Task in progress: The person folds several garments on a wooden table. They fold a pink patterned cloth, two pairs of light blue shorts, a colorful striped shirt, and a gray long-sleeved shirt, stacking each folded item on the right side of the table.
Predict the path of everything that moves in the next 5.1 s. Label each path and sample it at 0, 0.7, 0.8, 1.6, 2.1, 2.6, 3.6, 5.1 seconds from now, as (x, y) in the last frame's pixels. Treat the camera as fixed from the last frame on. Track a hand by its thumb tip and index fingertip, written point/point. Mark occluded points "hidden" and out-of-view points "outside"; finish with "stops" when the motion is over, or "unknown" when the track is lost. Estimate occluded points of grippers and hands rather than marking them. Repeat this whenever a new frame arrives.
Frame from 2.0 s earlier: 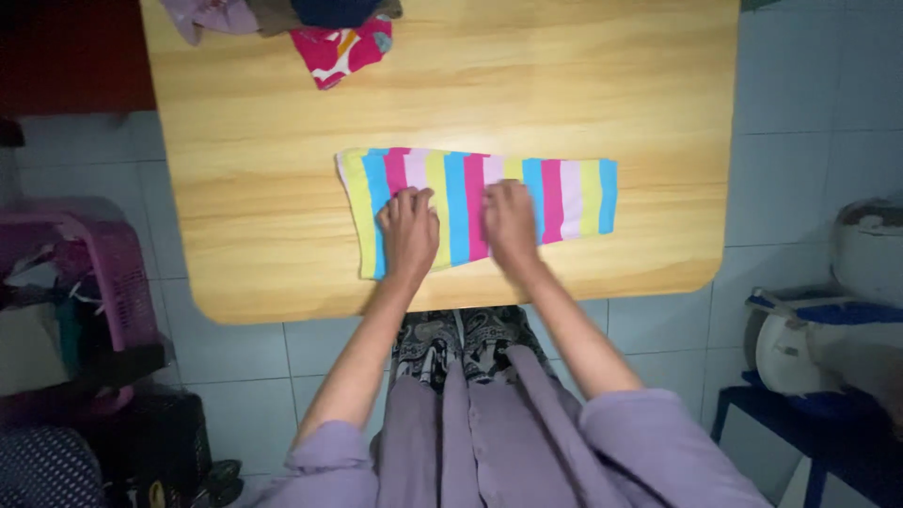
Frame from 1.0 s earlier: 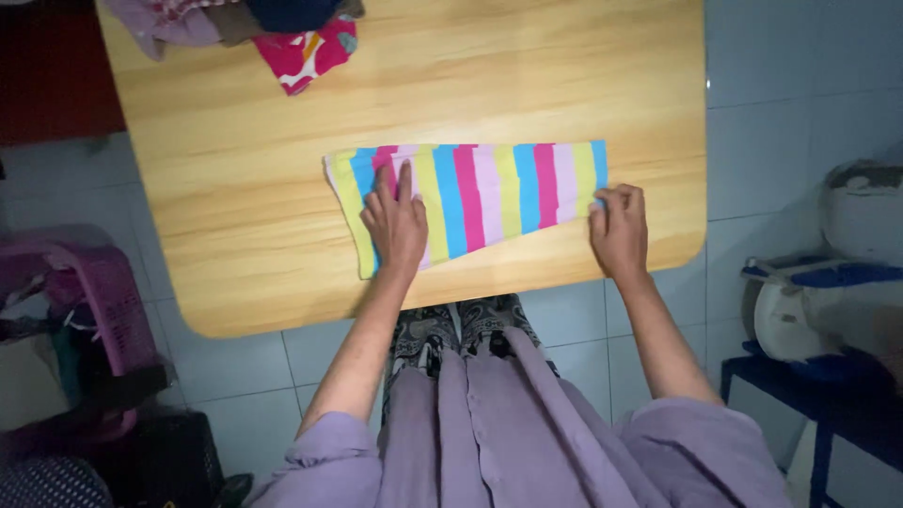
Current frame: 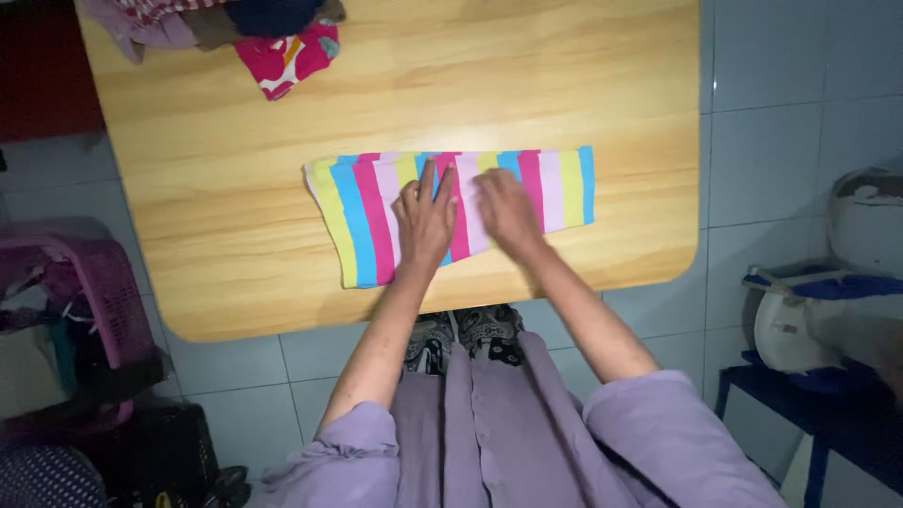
colorful striped garment: (451, 206) (443, 212) (443, 211) (417, 207) (457, 184) (458, 192) (464, 215) (516, 175)
left hand: (452, 204)/(451, 169) (367, 229)/(329, 208) (368, 232)/(325, 211) (357, 230)/(349, 216) (469, 203)/(431, 159) (430, 212)/(416, 183) (438, 199)/(426, 167) (487, 185)/(480, 167)
right hand: (482, 200)/(479, 186) (558, 204)/(578, 199) (560, 199)/(577, 196) (455, 219)/(451, 185) (528, 168)/(504, 171) (508, 182)/(511, 153) (443, 190)/(443, 178) (545, 176)/(556, 161)

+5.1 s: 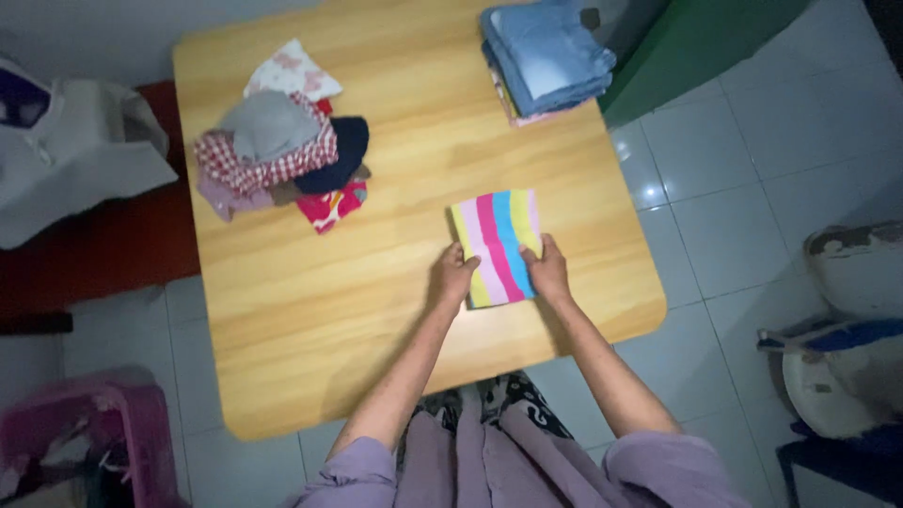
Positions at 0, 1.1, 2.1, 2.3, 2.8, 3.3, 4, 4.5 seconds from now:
colorful striped garment: (498, 247) (520, 63) (592, 9) stops
light gray leggings with red patch: (268, 126) (268, 126) (285, 36) outside (481, 177) (456, 187) (435, 235) (445, 227)
left hand: (477, 259)/(471, 247) (488, 95)/(468, 70) (340, 151)/(327, 118) (348, 138)/(327, 109) (464, 157)/(464, 141) (395, 173)/(402, 162) (384, 280)/(360, 278) (348, 240)/(339, 232)
right hand: (521, 247)/(529, 237) (552, 77)/(567, 36) (355, 54)/(352, 41) (410, 20)/(409, 17) (520, 164)/(520, 133) (513, 201)/(505, 169) (541, 205)/(548, 192) (567, 185)/(565, 184)

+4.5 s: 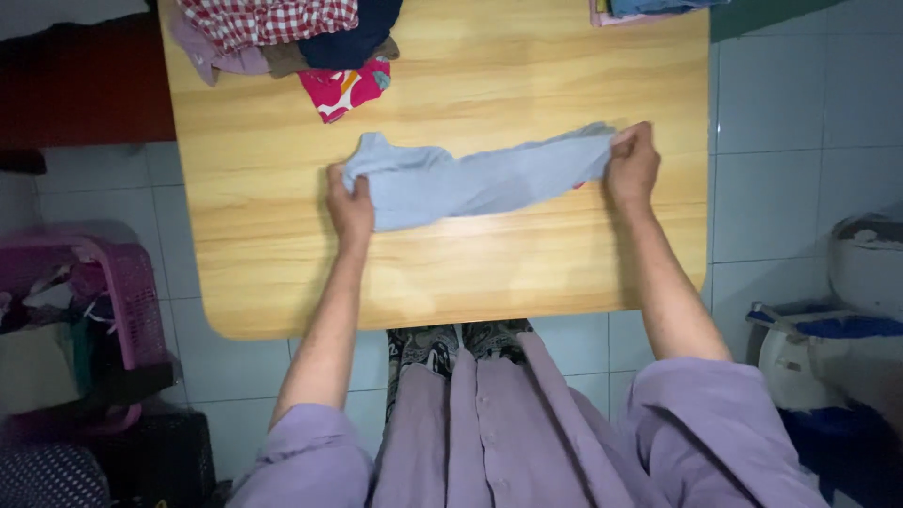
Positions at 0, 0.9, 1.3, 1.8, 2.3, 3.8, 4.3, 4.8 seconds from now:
light gray leggings with red patch: (473, 182) (452, 179) (446, 182) (445, 202) (437, 203) (449, 196) (450, 194) (442, 181)
left hand: (360, 176)/(351, 166) (375, 216)/(361, 200) (351, 211)/(346, 211) (363, 205)/(357, 206) (364, 177)/(364, 177) (367, 183)/(350, 158) (366, 200)/(323, 164) (351, 201)/(323, 173)
right hand: (623, 139)/(622, 138) (580, 203)/(585, 206) (600, 212)/(597, 196) (593, 183)/(598, 172) (565, 127)/(585, 129) (598, 140)/(598, 133) (593, 155)/(597, 140) (591, 215)/(600, 203)

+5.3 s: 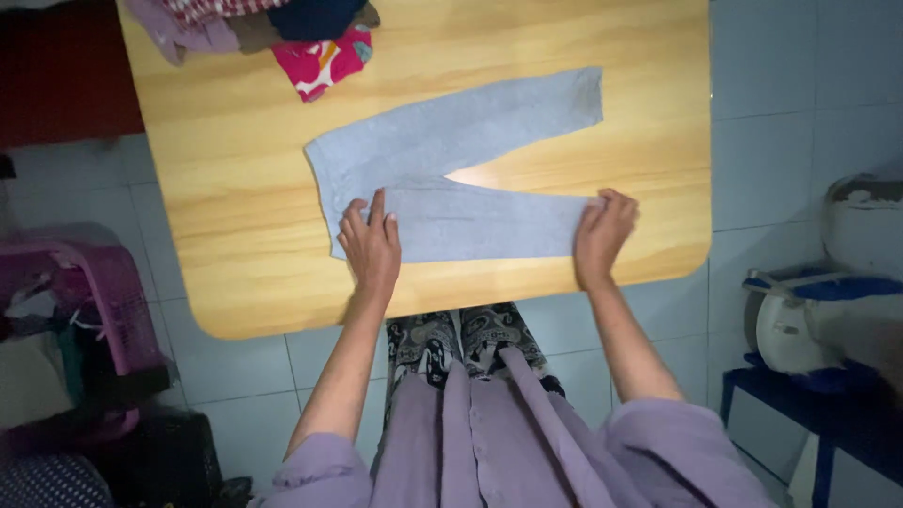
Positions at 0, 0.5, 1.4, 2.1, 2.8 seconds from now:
light gray leggings with red patch: (442, 179) (442, 179) (438, 190) (471, 161) (436, 189)
left hand: (392, 218)/(381, 194) (417, 168)/(405, 137) (342, 168)/(333, 161) (344, 185)/(342, 166) (329, 256)/(348, 243)
right hand: (594, 203)/(600, 192) (481, 147)/(476, 128) (597, 153)/(598, 150) (611, 162)/(603, 140) (597, 220)/(586, 212)

